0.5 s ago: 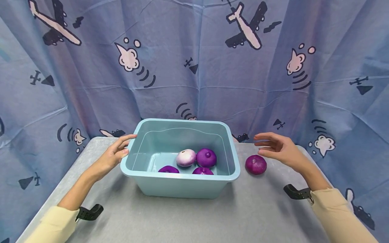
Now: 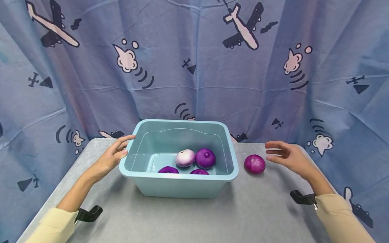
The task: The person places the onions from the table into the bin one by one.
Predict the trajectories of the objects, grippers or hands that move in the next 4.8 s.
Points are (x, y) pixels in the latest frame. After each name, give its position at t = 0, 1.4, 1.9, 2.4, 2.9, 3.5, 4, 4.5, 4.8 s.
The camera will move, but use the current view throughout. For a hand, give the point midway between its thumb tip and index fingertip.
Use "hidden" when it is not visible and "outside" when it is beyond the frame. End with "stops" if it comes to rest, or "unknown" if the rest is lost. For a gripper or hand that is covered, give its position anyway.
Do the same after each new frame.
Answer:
purple onion: (255, 164) (255, 164) (256, 163) (258, 159) (259, 153) (255, 149) (254, 144) (249, 143) (243, 141)
right hand: (272, 151) (261, 161) (262, 159) (264, 157) (266, 151) (263, 146) (262, 142) (256, 140) (250, 139)

